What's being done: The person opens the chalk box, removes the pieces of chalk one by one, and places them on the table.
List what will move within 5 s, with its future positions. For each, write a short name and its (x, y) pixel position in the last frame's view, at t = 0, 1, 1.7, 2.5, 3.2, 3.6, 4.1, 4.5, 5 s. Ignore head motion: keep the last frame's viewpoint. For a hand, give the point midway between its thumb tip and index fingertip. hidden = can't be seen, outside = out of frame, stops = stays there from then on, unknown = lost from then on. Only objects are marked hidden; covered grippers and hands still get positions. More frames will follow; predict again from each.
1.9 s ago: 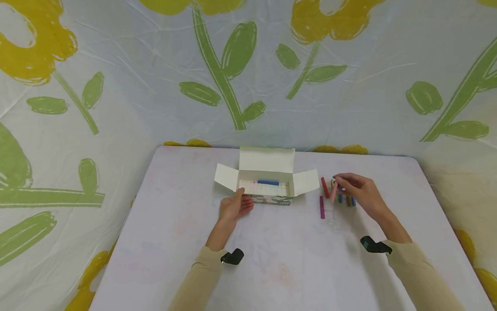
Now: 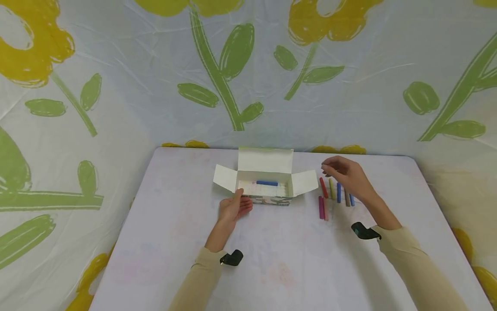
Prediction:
light green chalk stick: hidden hidden hidden hidden hidden (262, 189) (274, 181) (291, 174) (314, 173)
right hand: (332, 168) (286, 176) (268, 191) (264, 197) (266, 195) (269, 189) (281, 179) (300, 172) (325, 168)

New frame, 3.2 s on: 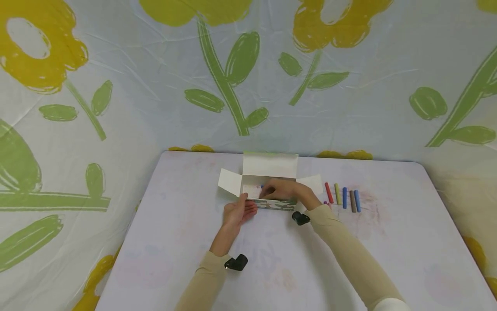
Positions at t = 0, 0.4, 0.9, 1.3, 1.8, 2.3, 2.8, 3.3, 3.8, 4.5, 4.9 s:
light green chalk stick: hidden (266, 193) (278, 185) (295, 179) (319, 177) (339, 188) (341, 207) (338, 216) (335, 214) stops
right hand: (270, 199) (274, 193) (286, 183) (304, 176) (329, 173) (350, 184) (353, 202) (348, 213) (347, 205) (342, 178) (332, 170)

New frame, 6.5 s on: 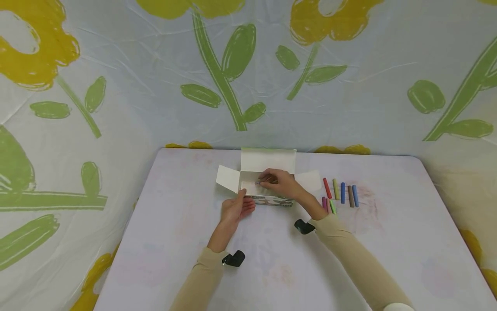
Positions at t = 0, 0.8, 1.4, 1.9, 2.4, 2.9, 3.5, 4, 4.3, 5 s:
mint green chalk stick: hidden hidden hidden hidden (265, 184) (287, 174) (315, 171) (334, 179) (340, 189) (341, 209)
right hand: (268, 182) (263, 194) (269, 197) (267, 196) (273, 185) (293, 175) (323, 165) (343, 173) (349, 181) (350, 202)

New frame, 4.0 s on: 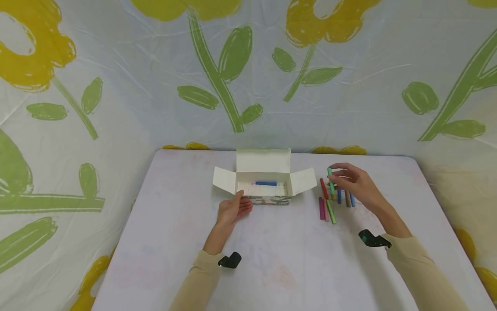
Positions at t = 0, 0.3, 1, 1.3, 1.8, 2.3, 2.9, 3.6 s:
mint green chalk stick: (331, 180) (336, 189) (337, 209) (336, 212) stops
right hand: (340, 174) (345, 181) (346, 202) (345, 205) (345, 201) (343, 184) (329, 170) (293, 172)

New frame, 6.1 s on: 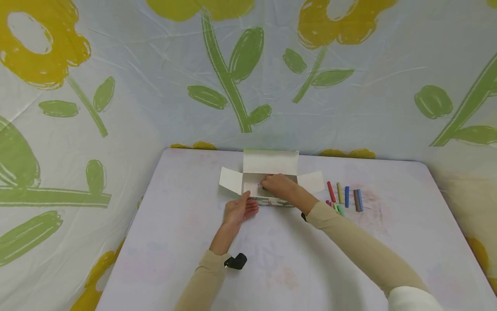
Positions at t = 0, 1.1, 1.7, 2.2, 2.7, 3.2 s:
blue chalk stick: hidden (290, 180) (310, 177) (333, 183) (348, 196) hidden
right hand: (275, 187) (296, 177) (319, 174) (343, 178) (358, 191) unknown

